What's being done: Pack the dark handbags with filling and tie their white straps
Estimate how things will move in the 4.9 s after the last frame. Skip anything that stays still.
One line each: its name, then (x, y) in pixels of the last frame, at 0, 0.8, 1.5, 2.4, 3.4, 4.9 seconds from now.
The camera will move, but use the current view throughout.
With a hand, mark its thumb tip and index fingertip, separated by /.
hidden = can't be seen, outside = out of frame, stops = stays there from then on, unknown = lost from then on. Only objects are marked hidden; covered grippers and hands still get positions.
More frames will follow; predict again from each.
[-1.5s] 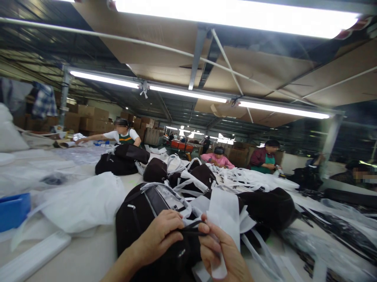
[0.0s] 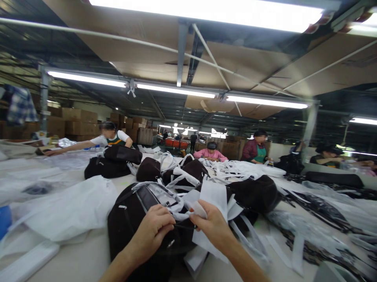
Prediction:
small white wrapping strip: (199, 210) (197, 218) (189, 216) (183, 212) (179, 215) (186, 224)
left hand: (173, 225)/(173, 234) (171, 221)/(173, 230) (164, 213)/(174, 206) (180, 217)/(180, 227) (181, 220)/(184, 232) (180, 224)/(185, 226)
right hand: (194, 217)/(190, 216) (186, 222)/(184, 222) (186, 214)/(187, 225) (190, 207)/(185, 214) (206, 223)/(203, 214) (193, 230)/(185, 220)

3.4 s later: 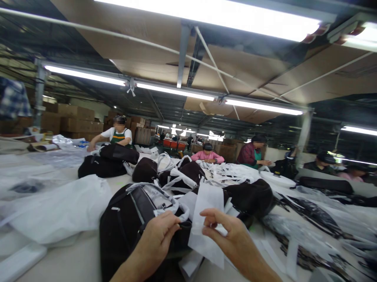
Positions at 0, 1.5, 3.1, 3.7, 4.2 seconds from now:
black handbag with white-wrapped straps: (143, 235) (142, 235) (138, 235) (139, 225) (138, 220)
small white wrapping strip: (176, 219) (183, 228) (168, 211) (161, 204) (160, 203)
left hand: (178, 223)/(180, 236) (176, 227)/(182, 230) (158, 217)/(161, 198) (161, 218)/(165, 212) (156, 218)/(160, 210)
right hand: (203, 227)/(200, 218) (189, 234)/(181, 223) unknown

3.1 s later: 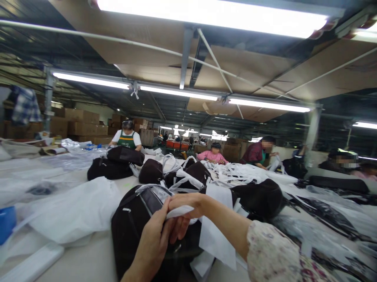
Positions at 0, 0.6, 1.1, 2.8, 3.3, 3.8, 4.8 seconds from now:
black handbag with white-wrapped straps: (152, 235) (152, 225) (152, 221) outside outside outside (112, 281)
small white wrapping strip: (179, 211) (173, 205) (172, 203) hidden hidden outside outside
left hand: (170, 218)/(171, 199) (174, 218)/(176, 213) (169, 219)/(171, 211) unknown

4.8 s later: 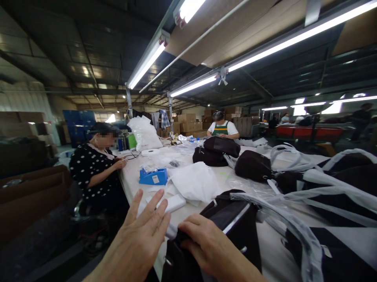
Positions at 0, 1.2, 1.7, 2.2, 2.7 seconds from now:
black handbag with white-wrapped straps: (215, 239) (230, 246) stops
small white wrapping strip: (171, 231) (188, 221) (190, 215) stops
left hand: (159, 229)/(173, 218) (179, 227)/(175, 230) (182, 221)/(177, 223) (183, 222)/(179, 231) (183, 225)/(179, 228)
right hand: (187, 241)/(178, 239) (190, 231)/(187, 235) (186, 240)/(188, 224) (186, 244)/(187, 226) (186, 225)/(187, 230)

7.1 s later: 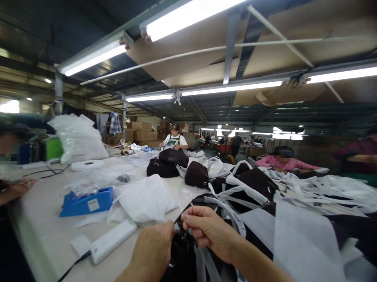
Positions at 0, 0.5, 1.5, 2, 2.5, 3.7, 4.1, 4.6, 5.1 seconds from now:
black handbag with white-wrapped straps: (197, 243) (194, 247) (194, 253) (192, 259) (192, 266) (190, 266) (189, 264) stops
small white wrapping strip: (177, 227) (175, 231) (177, 230) (178, 229) (179, 235) (175, 233) stops
piece of clear tape: (181, 211) (175, 227) hidden hidden hidden hidden hidden hidden hidden
left hand: (166, 231)/(170, 241) (164, 235)/(171, 240) (163, 232)/(169, 236) (185, 236)/(170, 235) (174, 236)/(169, 241) (180, 240)/(172, 237) (179, 240)/(171, 237) (177, 242)/(173, 236) (174, 241)/(173, 237)
right hand: (180, 221)/(185, 223) (179, 234)/(178, 226) unknown

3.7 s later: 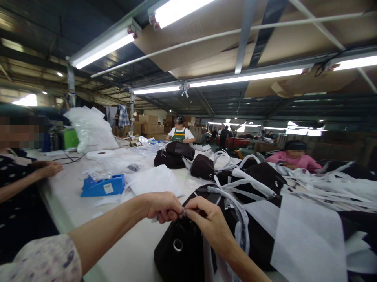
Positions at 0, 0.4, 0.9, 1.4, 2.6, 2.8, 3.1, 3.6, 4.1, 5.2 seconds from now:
black handbag with white-wrapped straps: (196, 239) (195, 237) (194, 236) (195, 236) (195, 235) (196, 235) (196, 235) (201, 237) (196, 234) (190, 231)
small white wrapping strip: (183, 212) (183, 212) (184, 211) (182, 211) (183, 210) (183, 210) (185, 210) (189, 213) (181, 205) (181, 209)
left hand: (187, 218)/(179, 215) (186, 218)/(179, 216) (185, 219)/(180, 215) (182, 219)/(180, 216) (180, 222)/(182, 214) (182, 223)/(182, 216) (183, 223)/(183, 218) (195, 221)/(184, 217) (185, 213)/(176, 210) (181, 216)/(174, 213)
right hand: (186, 210)/(186, 216) (187, 210)/(183, 217) (186, 219)/(183, 199) (184, 211)/(181, 214) (191, 201)/(186, 206) (188, 208)/(184, 215) (188, 199)/(190, 208) (195, 206)/(196, 217) (201, 213)/(194, 208) (187, 214)/(185, 227)

